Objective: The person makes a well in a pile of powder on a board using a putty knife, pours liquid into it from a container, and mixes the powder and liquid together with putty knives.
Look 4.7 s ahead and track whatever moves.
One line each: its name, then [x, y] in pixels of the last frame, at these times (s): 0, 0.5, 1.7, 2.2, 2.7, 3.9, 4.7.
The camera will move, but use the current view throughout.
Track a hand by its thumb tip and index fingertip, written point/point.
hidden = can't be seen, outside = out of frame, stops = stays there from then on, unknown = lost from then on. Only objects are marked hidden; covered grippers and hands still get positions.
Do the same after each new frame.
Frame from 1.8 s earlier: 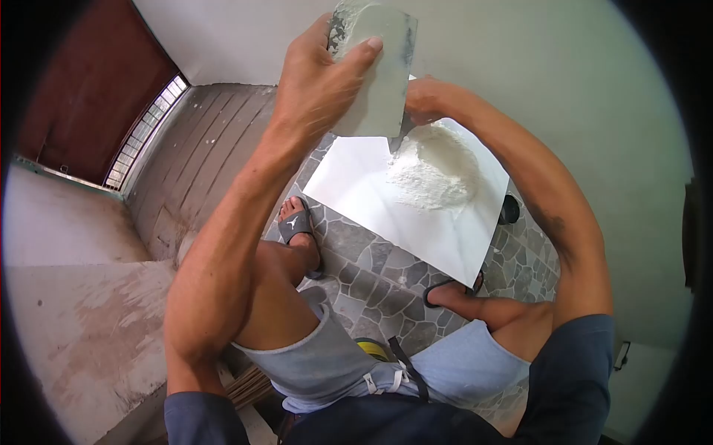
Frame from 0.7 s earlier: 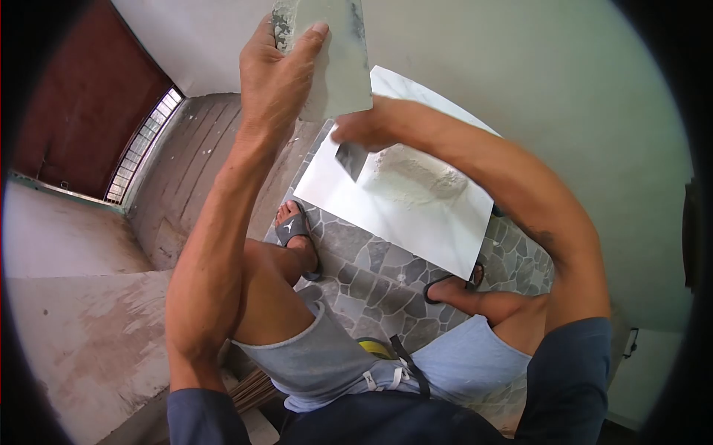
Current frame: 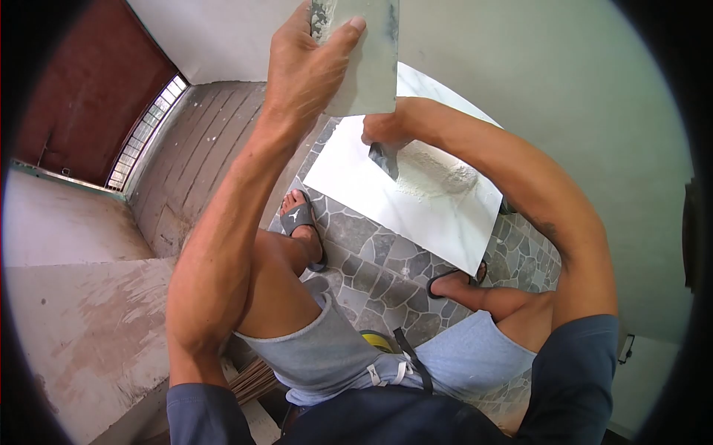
light grey putty knife: [362, 53] [366, 54] [413, 89] [473, 109] [451, 112] [427, 94] [413, 88]
dark steel putty knife: [384, 159] [405, 149] [475, 132] [518, 146] [494, 205] [493, 168] [496, 153]
left hand: [360, 16]/[353, 5] [372, 28]/[354, 16] [421, 67]/[406, 52] [479, 107]/[466, 91] [461, 96]/[447, 79] [436, 75]/[421, 57] [418, 69]/[404, 56]
right hand: [391, 137]/[377, 141] [426, 128]/[405, 134] [488, 127]/[487, 132] [536, 150]/[531, 153] [507, 206]/[504, 206] [499, 161]/[503, 152] [504, 139]/[503, 135]

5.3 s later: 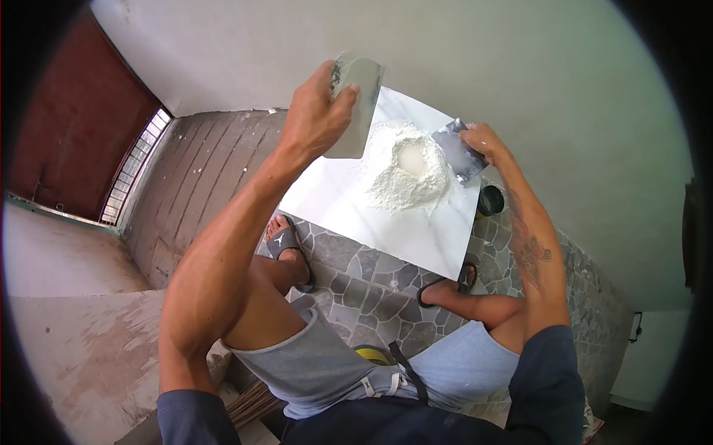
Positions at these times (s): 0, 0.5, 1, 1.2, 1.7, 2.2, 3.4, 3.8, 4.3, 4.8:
light grey putty knife: [355, 106] [356, 105] [351, 102] [347, 99] [320, 88] [302, 88] [304, 87] [294, 94] [309, 99] [312, 97]
dark steel putty knife: [459, 151] [455, 138] [429, 132] [418, 123] [376, 107] [381, 114] [400, 122] [392, 126] [376, 228] [362, 185]
left hand: [354, 86]/[342, 76] [359, 85]/[347, 73] [351, 83]/[339, 77] [346, 76]/[336, 66] [315, 64]/[308, 54] [295, 69]/[293, 63] [298, 63]/[295, 55] [288, 70]/[288, 62] [306, 74]/[301, 64] [310, 72]/[305, 63]
right hand: [462, 132]/[461, 134] [459, 129]/[460, 117] [446, 133]/[442, 125] [437, 119]/[427, 111] [379, 93]/[364, 94] [373, 100]/[364, 100] [417, 109]/[404, 108] [418, 125]/[408, 115] [370, 246]/[366, 228] [364, 205]/[366, 193]

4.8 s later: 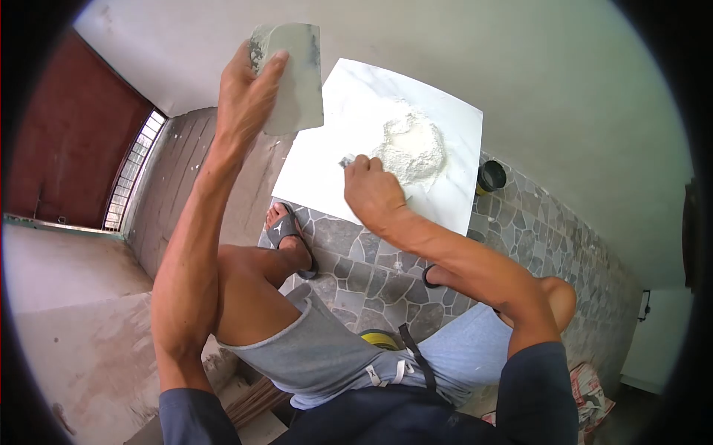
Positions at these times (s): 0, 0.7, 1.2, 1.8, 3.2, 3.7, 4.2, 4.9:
light grey putty knife: [290, 78] [286, 78] [299, 77] [297, 75] [291, 75] [298, 74] [320, 77] [353, 90]
dark steel putty knife: [354, 165] [426, 135] [415, 209] [421, 150] hidden [448, 114] [468, 137] [453, 127]
left hand: [284, 53]/[280, 46] [279, 55]/[278, 49] [293, 53]/[291, 48] [291, 54]/[289, 47] [283, 49]/[281, 41] [292, 49]/[291, 41] [318, 52]/[315, 45] [356, 69]/[349, 62]
right hand: [357, 185]/[359, 173] [438, 136]/[441, 128] [419, 231]/[405, 207] [439, 153]/[438, 147] [367, 152]/[371, 140] [450, 98]/[454, 100] [474, 125]/[474, 130] [456, 110]/[459, 120]

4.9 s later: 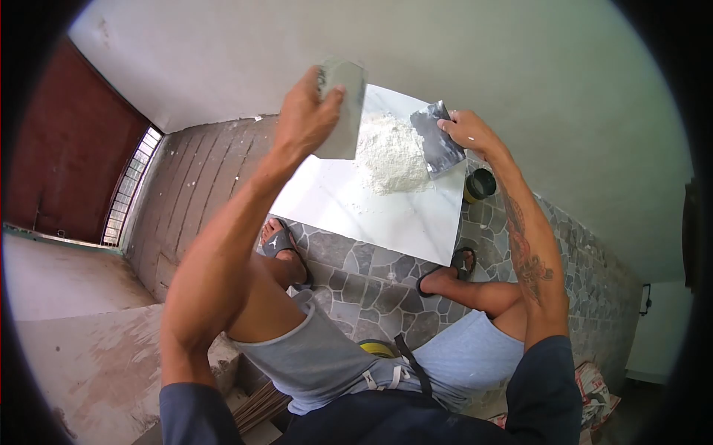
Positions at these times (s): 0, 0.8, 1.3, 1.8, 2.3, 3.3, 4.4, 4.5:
light grey putty knife: [339, 109] [411, 111] [416, 128] [438, 147] [405, 105] [364, 115] [332, 99] [330, 96]
dark steel putty knife: [438, 138] [465, 125] [481, 144] [441, 142] [428, 167] [429, 232] stops
dark green container with yellow label: [478, 186] [478, 186] [478, 186] [478, 186] [478, 186] [479, 183] [512, 187] [518, 180]
left hand: [340, 89]/[334, 82] [418, 95]/[402, 81] [410, 134]/[430, 128] [405, 151]/[440, 146] [398, 103]/[384, 102] [361, 109]/[356, 97] [334, 86]/[323, 84] [332, 83]/[321, 82]
right hand: [439, 122]/[443, 131] [475, 110]/[476, 116] [510, 152]/[509, 153] [479, 154]/[473, 142] [464, 179]/[451, 170] [476, 190]/[504, 185] [514, 192]/[530, 169] [523, 184]/[535, 156]

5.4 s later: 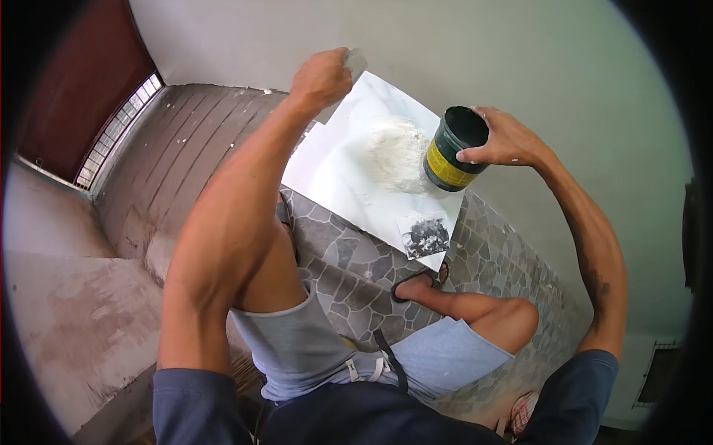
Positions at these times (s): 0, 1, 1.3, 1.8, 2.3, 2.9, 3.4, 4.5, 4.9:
dark green container with yellow label: [457, 149] [443, 141] [441, 140] [441, 139] [439, 139] [434, 135] [428, 127] stops
right hand: [466, 159]/[473, 116] [452, 147]/[456, 111] [449, 146]/[454, 110] [449, 144]/[453, 109] [449, 144]/[450, 108] [446, 140]/[446, 104] [440, 133]/[439, 96] stops

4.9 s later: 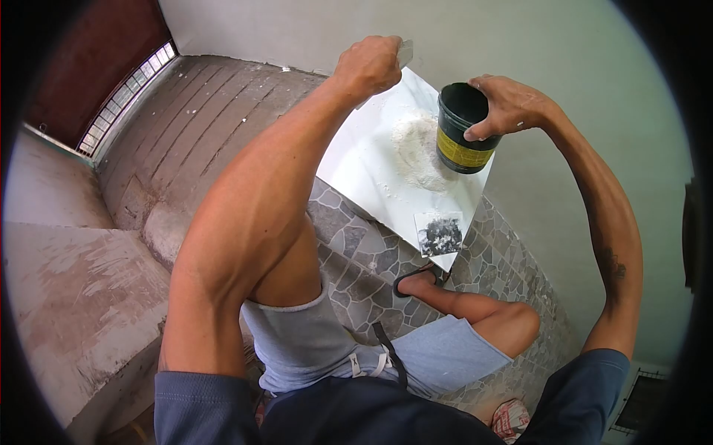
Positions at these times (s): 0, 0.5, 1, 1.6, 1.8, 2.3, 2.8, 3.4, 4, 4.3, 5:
light grey putty knife: [398, 61] [398, 61] [398, 62] [397, 62] [398, 62] [398, 63] [398, 62] [399, 63] [396, 65] [386, 74] [403, 79]
dark green container with yellow label: [467, 128] [466, 128] [463, 119] [470, 111] [474, 110] [478, 114] [479, 114] [479, 113] [500, 116] [541, 166] [483, 211]
left hand: [388, 62]/[390, 53] [388, 62]/[391, 53] [388, 62]/[391, 53] [387, 61]/[389, 54] [388, 63]/[389, 55] [389, 64]/[391, 56] [389, 63]/[391, 56] [389, 65]/[391, 57] [395, 61]/[388, 54] [394, 60]/[386, 52] [415, 66]/[401, 59]
right hand: [475, 138]/[472, 93] [473, 138]/[472, 93] [470, 130]/[467, 84] [476, 118]/[473, 74] [478, 116]/[476, 74] [483, 120]/[482, 79] [482, 120]/[482, 80] [486, 119]/[483, 78] [517, 129]/[524, 87] [550, 175]/[565, 147] [478, 212]/[501, 207]

